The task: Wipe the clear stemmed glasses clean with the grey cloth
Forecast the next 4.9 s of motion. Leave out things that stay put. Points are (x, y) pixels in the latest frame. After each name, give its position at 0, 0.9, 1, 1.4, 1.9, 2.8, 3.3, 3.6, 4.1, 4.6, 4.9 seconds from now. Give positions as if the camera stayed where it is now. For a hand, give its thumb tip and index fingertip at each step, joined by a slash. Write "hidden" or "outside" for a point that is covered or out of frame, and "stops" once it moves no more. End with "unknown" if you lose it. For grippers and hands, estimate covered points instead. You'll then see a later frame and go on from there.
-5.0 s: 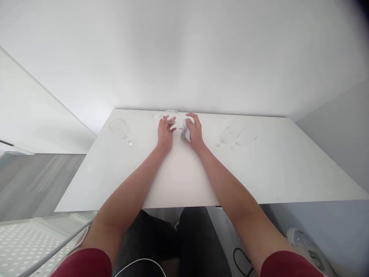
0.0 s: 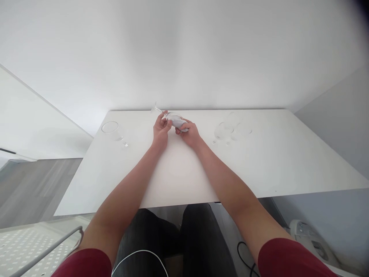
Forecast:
grey cloth: (177, 122) (191, 119) (190, 120) (183, 115) (179, 118) (181, 115) (182, 117) (179, 109) (185, 116) (177, 117) (175, 120)
clear stemmed glass: (169, 117) (184, 122) (185, 124) (181, 118) (177, 118) (179, 120) (181, 120) (175, 116) (182, 119) (177, 117) (173, 116)
left hand: (172, 120)/(168, 113) (171, 119)/(177, 122) (176, 122)/(179, 125) (178, 125)/(178, 124) (177, 123)/(179, 125) (175, 118)/(180, 128) (179, 122)/(180, 131) (178, 121)/(177, 130) (183, 124)/(181, 133) (176, 119)/(180, 124) (170, 118)/(170, 121)
right hand: (180, 128)/(175, 122) (193, 122)/(192, 117) (193, 121)/(192, 117) (182, 119)/(180, 109) (179, 119)/(177, 111) (189, 110)/(183, 117) (189, 110)/(178, 116) (177, 119)/(176, 110) (194, 110)/(184, 108) (187, 111)/(175, 115) (179, 117)/(176, 114)

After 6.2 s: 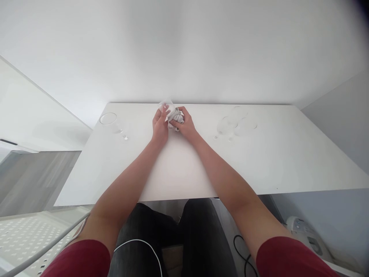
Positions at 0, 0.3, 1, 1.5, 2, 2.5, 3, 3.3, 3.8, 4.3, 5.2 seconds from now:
grey cloth: (176, 118) (176, 118) (175, 120) (175, 118) (176, 119) (177, 116) (182, 115) (181, 114) (183, 113) (184, 116) (183, 118)
clear stemmed glass: (167, 111) (166, 112) (165, 111) (165, 111) (166, 111) (166, 111) (161, 111) (161, 114) (162, 116) (161, 114) (158, 115)
left hand: (164, 107)/(168, 105) (168, 109)/(167, 105) (162, 107)/(167, 107) (159, 107)/(165, 106) (157, 107)/(166, 105) (166, 108)/(168, 106) (168, 112)/(161, 107) (174, 114)/(163, 110) (176, 114)/(165, 111) (173, 113)/(163, 109) (169, 116)/(162, 109)
right hand: (171, 120)/(177, 113) (171, 118)/(174, 113) (168, 121)/(174, 114) (171, 117)/(174, 114) (171, 117)/(174, 116) (177, 111)/(178, 112) (181, 106)/(180, 110) (177, 109)/(178, 112) (177, 110)/(180, 110) (179, 111)/(180, 114) (181, 108)/(181, 118)

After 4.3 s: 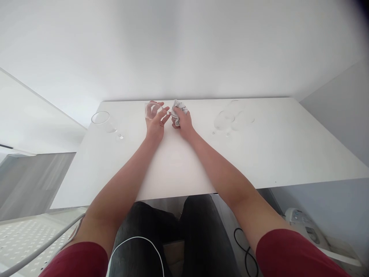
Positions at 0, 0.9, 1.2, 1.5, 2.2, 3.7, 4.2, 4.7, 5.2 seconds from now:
grey cloth: (179, 112) (178, 113) (175, 115) (172, 113) (172, 121) (164, 122) (171, 123) (177, 124) (187, 127)
clear stemmed glass: (155, 110) (152, 111) (151, 111) (150, 110) (155, 113) (154, 111) (166, 111) (190, 108) (206, 112)
left hand: (167, 109)/(158, 105) (163, 112)/(156, 105) (155, 108)/(154, 105) (151, 107)/(153, 108) (155, 105)/(161, 112) (165, 107)/(153, 98) (175, 114)/(165, 99) (161, 105)/(161, 102) (162, 106)/(167, 112)
right hand: (174, 106)/(176, 110) (176, 104)/(176, 114) (177, 101)/(169, 115) (170, 105)/(166, 114) (165, 121)/(162, 118) (163, 131)/(158, 121) (164, 129)/(163, 119) (178, 128)/(179, 120) (187, 132)/(194, 124)

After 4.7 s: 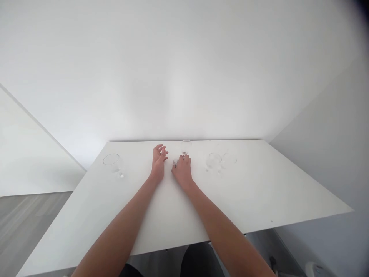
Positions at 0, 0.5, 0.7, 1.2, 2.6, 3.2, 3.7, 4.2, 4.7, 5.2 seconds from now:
grey cloth: (175, 162) (184, 166) (182, 170) (182, 167) (175, 158) (169, 152) (168, 155) (165, 156) (166, 152) (170, 152)
clear stemmed glass: (186, 150) (200, 154) (205, 154) stops
clear stemmed glass: (114, 164) (114, 164) (114, 164) (114, 164) (155, 152) (157, 149) (159, 148) (157, 151) (159, 146) (163, 146)
left hand: (164, 149)/(163, 146) (165, 149)/(168, 153) (165, 150)/(169, 156) (165, 149)/(168, 157) (150, 148)/(152, 149) (152, 147)/(154, 147) (157, 146)/(160, 142) (155, 147)/(156, 144) (158, 146)/(159, 141) (162, 147)/(164, 144)
right hand: (176, 166)/(177, 159) (184, 170)/(190, 163) (183, 174)/(187, 165) (183, 172)/(185, 163) (176, 148)/(175, 148) (167, 154)/(166, 149) (166, 160)/(161, 148) (166, 157)/(162, 148) (164, 157)/(162, 147) (172, 150)/(167, 148)

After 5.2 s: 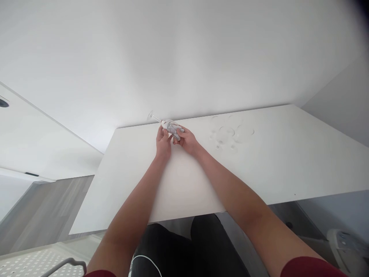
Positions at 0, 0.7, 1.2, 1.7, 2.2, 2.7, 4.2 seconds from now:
grey cloth: (174, 130) (173, 130) (174, 130) (173, 132) (174, 130) (183, 128) (182, 124)
clear stemmed glass: (165, 125) (165, 126) (165, 126) (164, 128) (165, 128) (175, 130) (179, 129)
left hand: (165, 126)/(167, 122) (167, 128)/(167, 126) (165, 127)/(167, 125) (166, 127)/(167, 126) (168, 128)/(166, 125) (177, 134)/(173, 126) (180, 135)/(182, 133)
right hand: (176, 128)/(171, 127) (176, 128)/(172, 126) (175, 128)/(173, 126) (173, 133)/(169, 128) (177, 127)/(174, 128) (188, 119)/(185, 123) (183, 123)/(183, 121)

